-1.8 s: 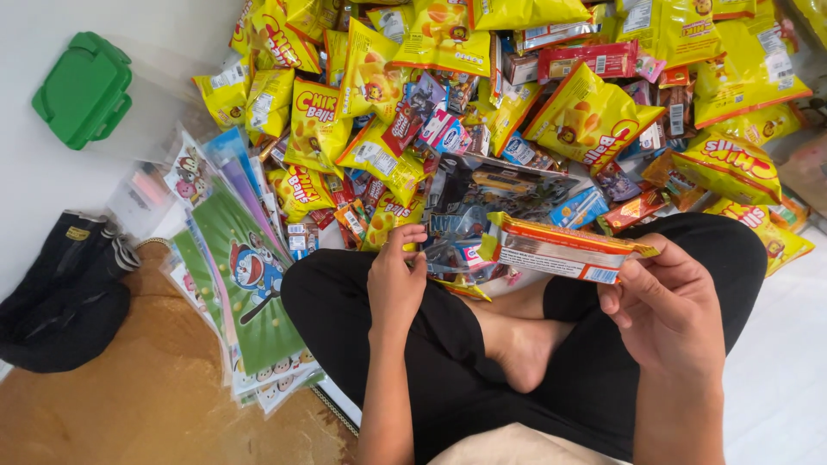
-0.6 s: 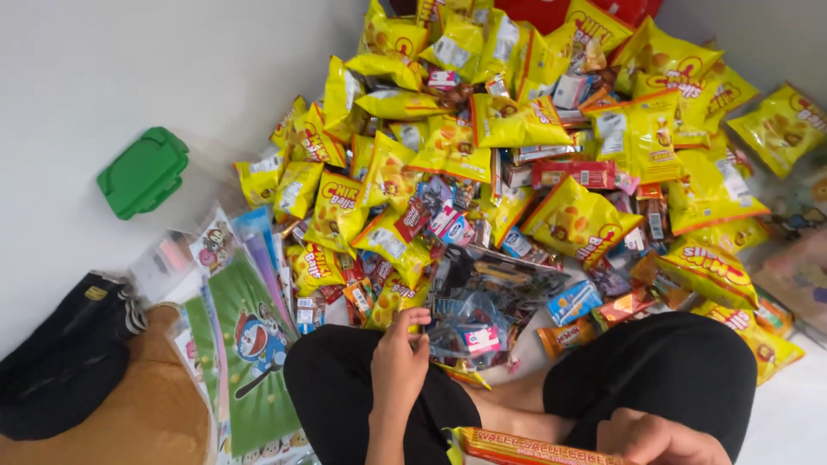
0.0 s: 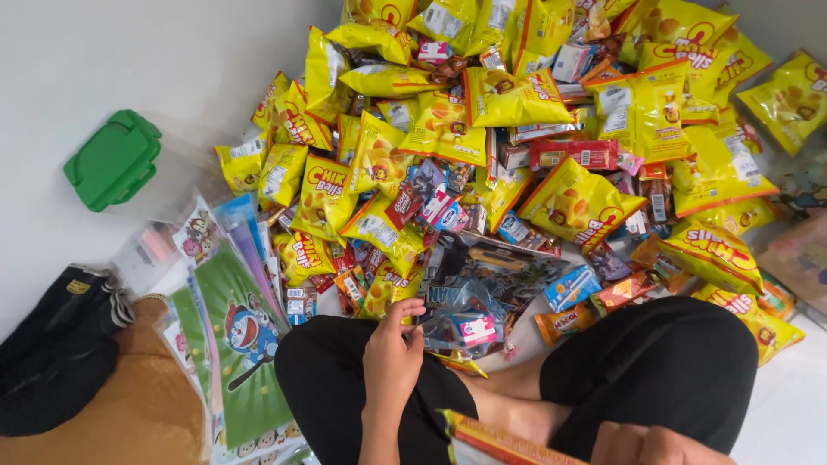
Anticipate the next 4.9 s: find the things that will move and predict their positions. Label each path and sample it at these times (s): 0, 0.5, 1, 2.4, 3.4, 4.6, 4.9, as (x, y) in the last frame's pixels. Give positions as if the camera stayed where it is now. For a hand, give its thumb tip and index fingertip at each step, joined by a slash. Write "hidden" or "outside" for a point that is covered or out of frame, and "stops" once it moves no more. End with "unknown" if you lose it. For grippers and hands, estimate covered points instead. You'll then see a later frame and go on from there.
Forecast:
orange and white wafer packet: (507, 444) (530, 449) (549, 297) (475, 321) (451, 322) stops
small red snack packet: hidden hidden hidden hidden (600, 251) (481, 309) (442, 328)
right hand: outside outside (595, 341)/(605, 338) (486, 333)/(480, 305) (601, 266)/(618, 255) (446, 343)/(446, 332) (445, 340)/(447, 328)

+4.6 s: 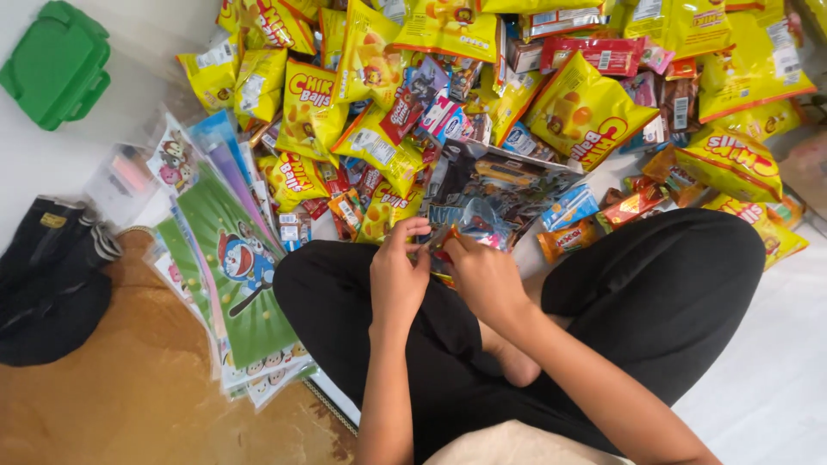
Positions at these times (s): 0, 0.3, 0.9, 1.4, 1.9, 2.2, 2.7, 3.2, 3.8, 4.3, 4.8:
Spider-Man plastic goodie bag: (491, 196) (492, 196) (494, 208) (468, 198) (410, 195) (419, 187) (434, 185) (446, 188) (434, 192) stops
small red snack packet: (486, 232) (446, 252) (436, 253) (436, 253) (436, 253) (436, 253) (436, 253) hidden hidden hidden hidden
long red wafer packet: (592, 56) (592, 56) (592, 56) (592, 56) (592, 56) (592, 56) (592, 56) (592, 56) (584, 58) (565, 75) (523, 89)
left hand: (424, 251)/(426, 225) (424, 253)/(428, 225) (425, 252)/(428, 224) (420, 258)/(424, 236) (396, 259)/(395, 235) (401, 252)/(400, 233) (402, 248)/(402, 236) stops
right hand: (451, 266)/(450, 255) (450, 263)/(452, 251) (573, 197)/(593, 174) (501, 208)/(510, 199) (462, 213)/(468, 188) (460, 230)/(477, 191) (496, 171)/(504, 162) (514, 109)/(513, 93) (588, 71)/(583, 74) (596, 97)/(592, 79) (566, 73)/(607, 54)

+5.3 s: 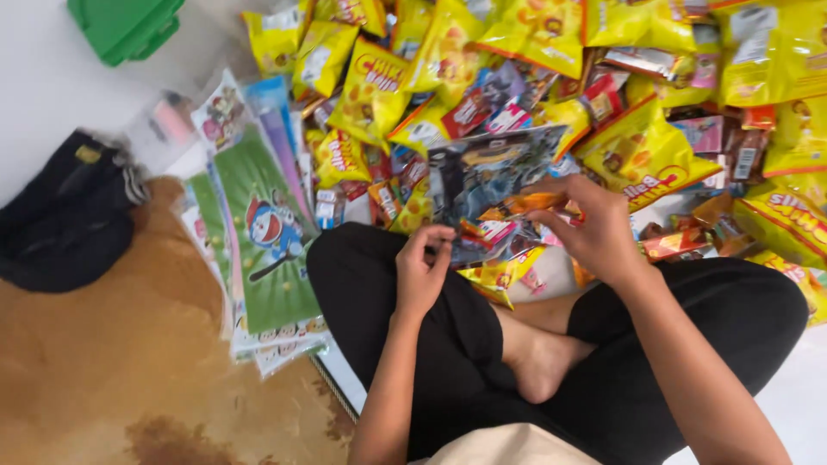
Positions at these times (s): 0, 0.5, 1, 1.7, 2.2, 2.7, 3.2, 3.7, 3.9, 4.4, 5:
small orange-brown snack packet: (527, 205) (507, 207) (480, 235) (478, 240) (478, 240) (478, 240) (478, 240) (478, 240) (478, 240) (478, 240) hidden
yellow Chiki Balls snack bag: (643, 155) (643, 155) (643, 155) (667, 186) (666, 215) stops
small pink candy packet: (706, 71) (706, 71) (706, 71) (706, 71) (706, 71) (706, 71) (740, 39) (607, 148) (486, 226) hidden hidden
left hand: (448, 244)/(452, 234) (443, 243)/(445, 232) (441, 239)/(441, 231) (447, 240)/(446, 236) (446, 239)/(445, 235) (442, 240)/(442, 235) (436, 240)/(437, 236) (443, 236)/(441, 232) (443, 237)/(442, 231) (440, 237)/(439, 231) (420, 238)/(408, 214)
right hand: (521, 217)/(535, 195) (500, 220)/(520, 208) (476, 254)/(485, 238) (666, 194)/(714, 171) (670, 149)/(641, 133) (616, 146)/(619, 138) (690, 105)/(698, 46) (583, 168)/(583, 154) (510, 233)/(479, 219) (518, 217)/(516, 187) (549, 198)/(550, 188)

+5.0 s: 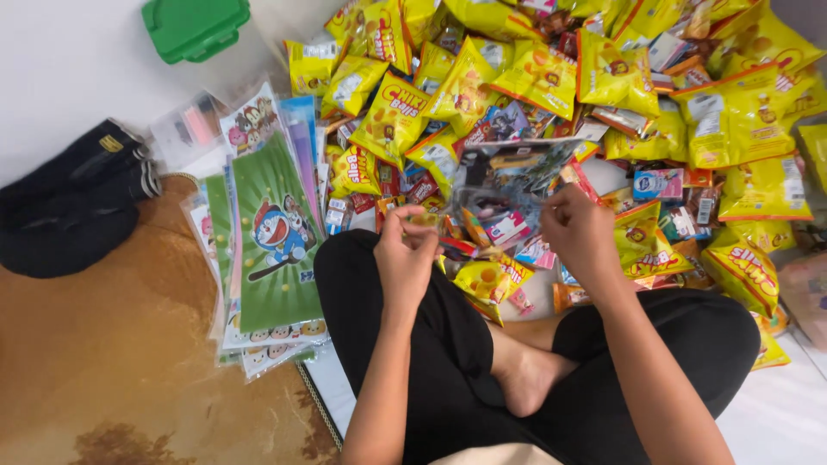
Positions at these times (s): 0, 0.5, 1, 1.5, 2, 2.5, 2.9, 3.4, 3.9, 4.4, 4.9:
Spider-Man plastic goodie bag: (504, 194) (524, 178) (545, 178) (554, 185) (541, 186) (540, 184) (538, 198) (529, 211) (522, 221) (518, 219) (518, 197)
yellow Chiki Balls snack bag: (645, 243) (645, 243) (645, 243) (630, 244) (622, 262) (753, 173) outside (697, 46) (601, 115) (558, 150) (521, 191)
left hand: (434, 238)/(425, 215) (430, 166)/(421, 142) (468, 151)/(465, 128) (459, 175)/(464, 142) (457, 181)/(463, 149) (450, 180)/(454, 151) (464, 173)/(462, 150) (455, 179)/(453, 153) (449, 181)/(443, 158) (438, 177)/(438, 161) (427, 177)/(423, 160)
right hand: (547, 214)/(548, 206) (634, 155)/(637, 165) (644, 137)/(649, 127) (626, 242)/(668, 223) (617, 265)/(621, 260) (779, 174)/(765, 152) outside/(783, 29) (676, 91)/(666, 23) (628, 117)/(673, 160) (584, 153)/(607, 102) (623, 160)/(613, 101)

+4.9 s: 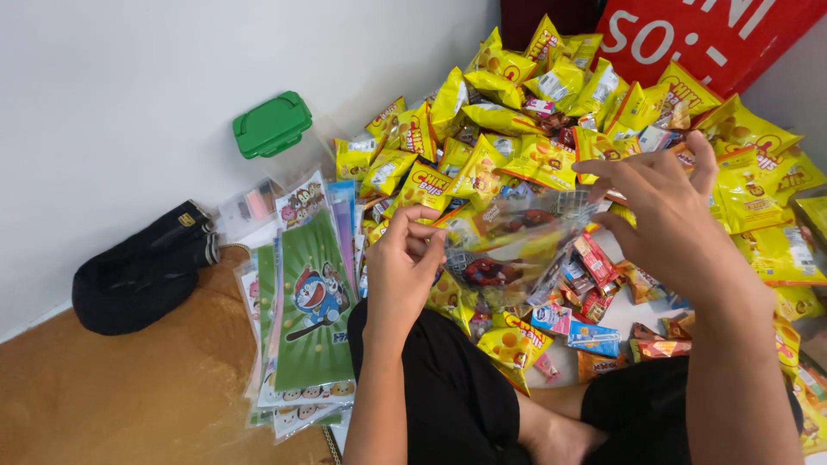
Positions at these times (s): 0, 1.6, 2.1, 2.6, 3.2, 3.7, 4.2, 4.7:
Spider-Man plastic goodie bag: (514, 248) outside outside hidden hidden hidden hidden hidden
green Doraemon plastic goodie bag: (313, 297) (313, 297) (313, 297) (313, 297) (266, 317) (287, 311) (299, 257) (574, 258)
right hand: (600, 219)/(581, 174) outside outside (705, 265)/(723, 257) (605, 275)/(610, 260) unknown

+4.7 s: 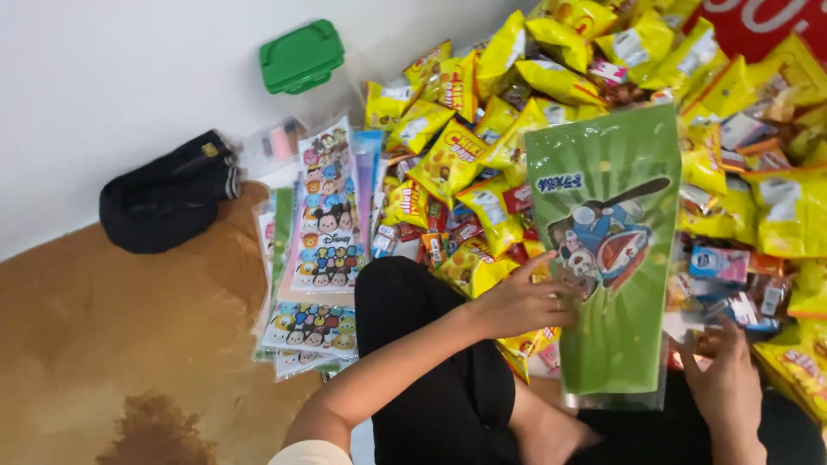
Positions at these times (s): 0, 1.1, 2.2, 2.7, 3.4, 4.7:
green Doraemon plastic goodie bag: (605, 252) (601, 279) (615, 289) (611, 287) (615, 282) (618, 279)
blue and brown chocolate milk carton: (737, 311) (737, 311) (738, 315) (732, 318) (707, 374) (688, 378)
left hand: (559, 311)/(571, 319) (527, 317)/(520, 304) (537, 325)/(560, 317) (543, 325)/(557, 315) stops
right hand: (681, 350)/(717, 325) (591, 359)/(600, 349) (701, 331)/(736, 303) (723, 339)/(764, 324) (729, 408)/(739, 370) (679, 411)/(722, 397)

